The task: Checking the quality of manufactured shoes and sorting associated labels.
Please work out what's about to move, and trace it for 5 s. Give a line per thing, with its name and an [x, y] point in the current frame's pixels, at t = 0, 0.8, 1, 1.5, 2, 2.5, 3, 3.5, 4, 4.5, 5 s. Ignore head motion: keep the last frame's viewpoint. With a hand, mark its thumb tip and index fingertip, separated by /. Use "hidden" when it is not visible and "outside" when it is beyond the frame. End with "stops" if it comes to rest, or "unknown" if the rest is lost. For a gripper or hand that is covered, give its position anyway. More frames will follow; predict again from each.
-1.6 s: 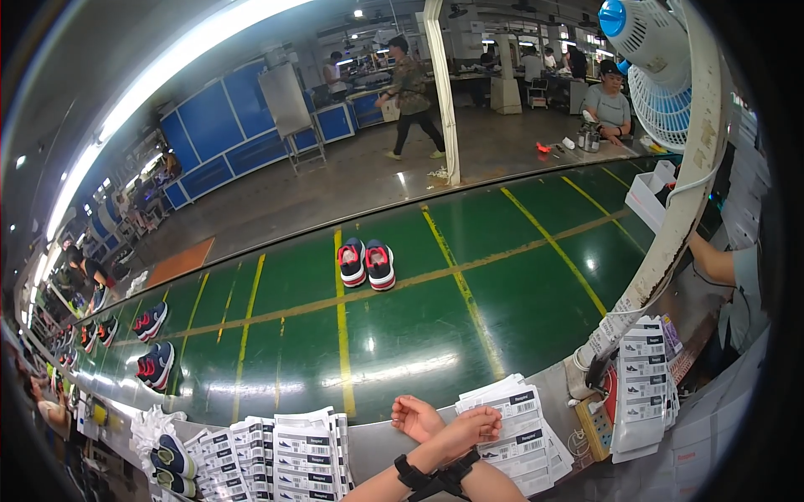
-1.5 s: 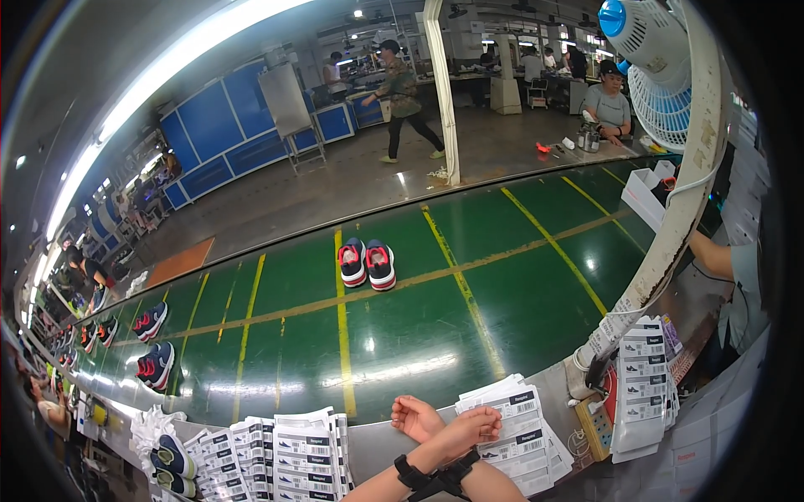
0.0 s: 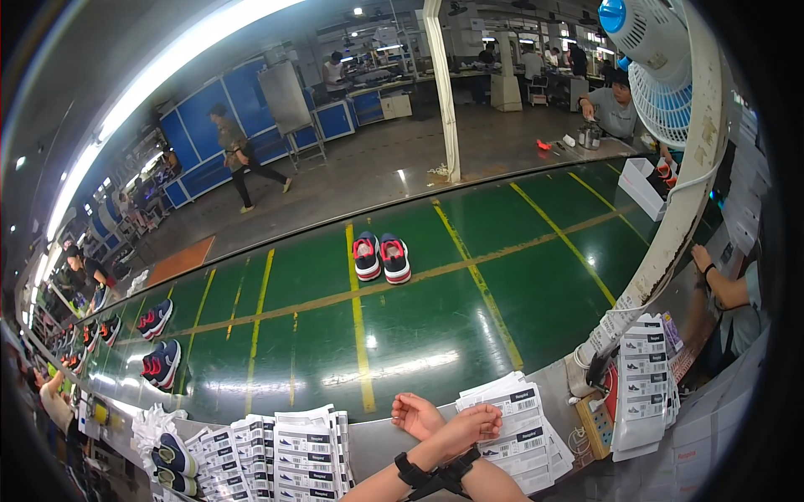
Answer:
navy sneaker with red lining: [366, 256] [366, 256] [366, 256] [366, 256] [366, 256] [366, 256] [366, 256] [402, 230] [376, 329] [378, 450] [367, 449]
navy sneaker with red lining: [394, 257] [394, 257] [394, 257] [394, 257] [394, 257] [394, 257] [394, 257] [429, 242] [410, 331] [422, 432] [414, 460]
left hand: [493, 415]/[498, 416] [490, 416]/[495, 416] [489, 416]/[496, 415] [493, 417]/[498, 417] [502, 409]/[507, 410] [508, 412]/[511, 416] [497, 427]/[501, 427] [431, 262]/[424, 231] [404, 343]/[388, 336] [392, 499]/[385, 480] [383, 460]/[374, 444]
right hand: [403, 397]/[399, 399] [402, 397]/[396, 398] [402, 396]/[396, 398] [404, 397]/[399, 401] [412, 394]/[408, 395] [413, 394]/[410, 396] [403, 403]/[397, 404] [396, 403]/[389, 405] [413, 401]/[416, 386] [442, 485]/[453, 450] [418, 455]/[416, 443]

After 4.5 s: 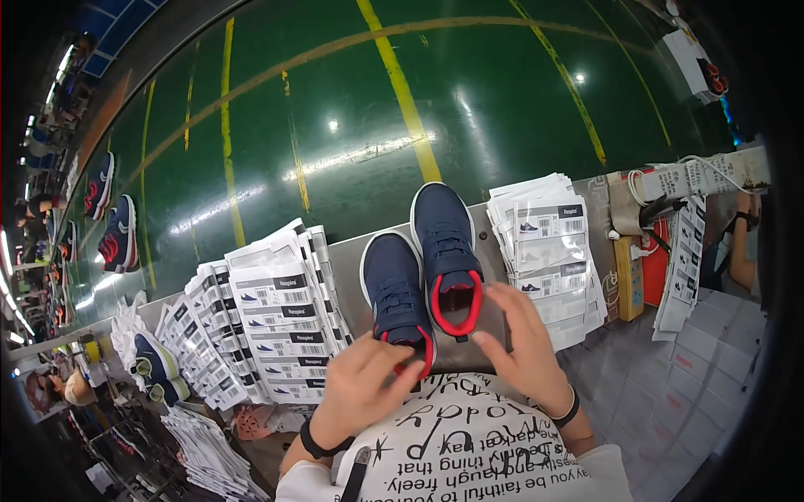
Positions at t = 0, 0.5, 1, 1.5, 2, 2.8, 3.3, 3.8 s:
navy sneaker with red lining: [396, 301] [387, 314] [392, 293] [390, 290] [388, 311] [381, 291] [395, 137] [436, 137]
navy sneaker with red lining: [447, 257] [452, 313] [451, 295] [446, 285] [449, 302] [535, 289] [504, 145] [504, 145]
left hand: [419, 368]/[410, 347] [404, 316]/[389, 293] [387, 275]/[379, 274] [403, 344]/[408, 316] [372, 339]/[379, 281] [373, 336]/[381, 287] [376, 159]/[364, 124] [521, 328]/[551, 308]
right hand: [480, 340]/[495, 289] [455, 304]/[454, 287] [435, 257]/[441, 262] [451, 337]/[450, 312] [484, 315]/[454, 273] [566, 266]/[546, 214] [460, 244]/[467, 203] [574, 331]/[600, 311]

